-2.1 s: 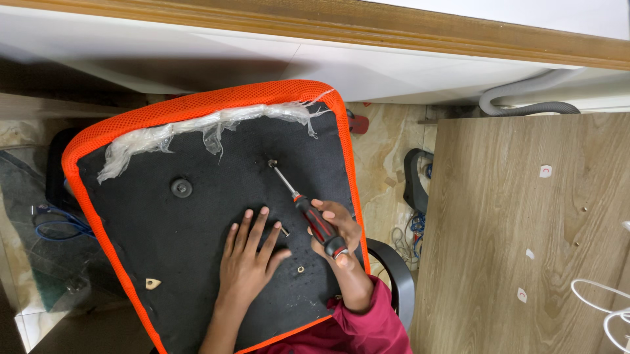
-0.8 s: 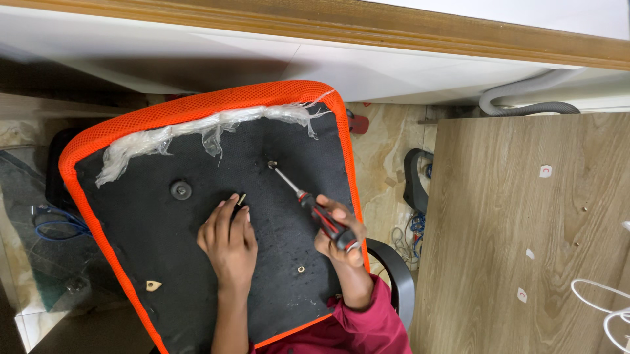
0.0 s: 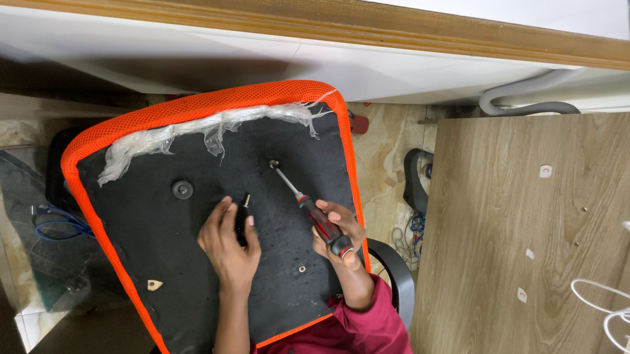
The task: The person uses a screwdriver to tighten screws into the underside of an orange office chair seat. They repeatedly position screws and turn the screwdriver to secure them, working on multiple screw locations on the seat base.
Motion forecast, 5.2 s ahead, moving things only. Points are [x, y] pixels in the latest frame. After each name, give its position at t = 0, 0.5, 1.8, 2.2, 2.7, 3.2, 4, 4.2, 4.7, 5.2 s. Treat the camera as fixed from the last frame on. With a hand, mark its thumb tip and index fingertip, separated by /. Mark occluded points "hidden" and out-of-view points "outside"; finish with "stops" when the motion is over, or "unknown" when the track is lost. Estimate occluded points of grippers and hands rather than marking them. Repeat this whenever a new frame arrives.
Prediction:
red and black screwdriver: [316, 215] [316, 215] [313, 218] [311, 220] [315, 217] [312, 217] [301, 209] [307, 219] [324, 219] [312, 211]
left hand: [248, 218]/[234, 205] [267, 222]/[261, 207] [264, 220]/[260, 209] [263, 220]/[260, 209] [264, 220]/[260, 209] [264, 220]/[260, 209] [264, 220]/[260, 209] [263, 220]/[260, 208] [269, 178]/[259, 166] [257, 170]/[258, 161]
right hand: [350, 253]/[335, 213] [326, 237]/[339, 222] [309, 224]/[324, 211] [325, 248]/[323, 217] [316, 231]/[345, 244] [339, 250]/[329, 214] [328, 243]/[322, 208] [339, 257]/[331, 220] [350, 254]/[347, 223] [314, 227]/[340, 248]

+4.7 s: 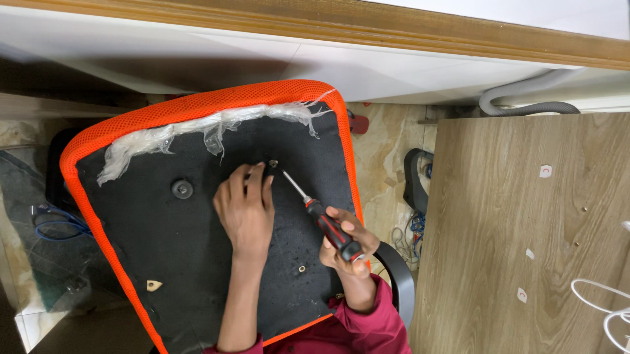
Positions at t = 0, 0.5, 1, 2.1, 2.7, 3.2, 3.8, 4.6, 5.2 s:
red and black screwdriver: [324, 219] [312, 211] [310, 209] [282, 207] [295, 212] [293, 208] [306, 208] [303, 216] [304, 215]
left hand: [269, 178]/[259, 166] [257, 170]/[258, 161] [264, 172]/[266, 157] [260, 173]/[262, 153] [267, 170]/[267, 155] [262, 172]/[263, 155] [263, 213]/[260, 201] [265, 223]/[264, 208] [266, 223]/[265, 208]
right hand: [350, 254]/[347, 223] [314, 227]/[340, 248] [325, 235]/[337, 217] [274, 216]/[294, 207] [282, 224]/[310, 249] [283, 220]/[309, 240] [302, 217]/[332, 226] [305, 232]/[320, 222] [305, 221]/[330, 256]

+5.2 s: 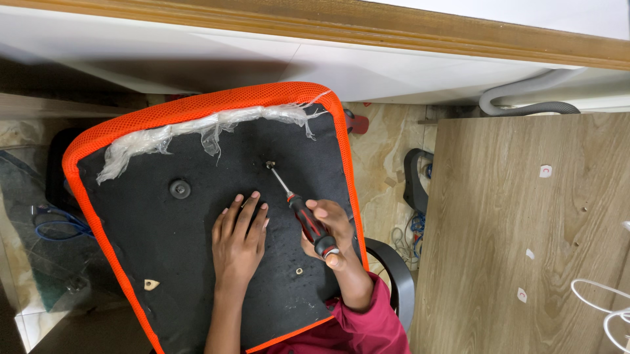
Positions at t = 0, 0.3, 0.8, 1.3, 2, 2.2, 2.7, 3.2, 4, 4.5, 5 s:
right hand: [305, 221]/[330, 256] [303, 234]/[323, 230] [305, 222]/[332, 251] [311, 237]/[323, 211] [307, 220]/[342, 249] [301, 224]/[336, 249] [308, 228]/[340, 253] [298, 223]/[328, 253] [307, 242]/[323, 226] [307, 231]/[331, 265] [307, 233]/[327, 236]

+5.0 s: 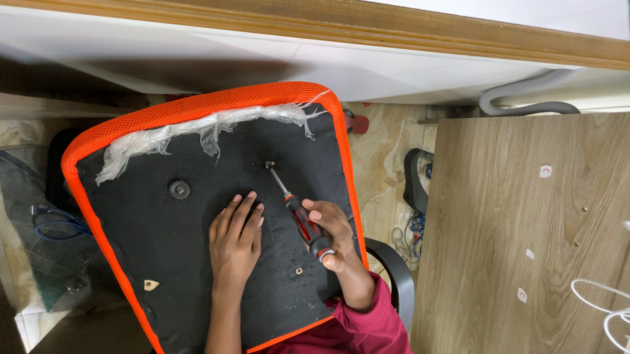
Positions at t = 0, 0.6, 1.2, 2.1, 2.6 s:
left hand: [259, 221]/[260, 207] [259, 221]/[260, 207] [260, 222]/[262, 208] [260, 223]/[261, 209] [267, 193]/[256, 180]
right hand: [306, 233]/[326, 236] [312, 255]/[311, 220] [309, 225]/[324, 223] [308, 241]/[328, 237] [313, 241]/[328, 233]

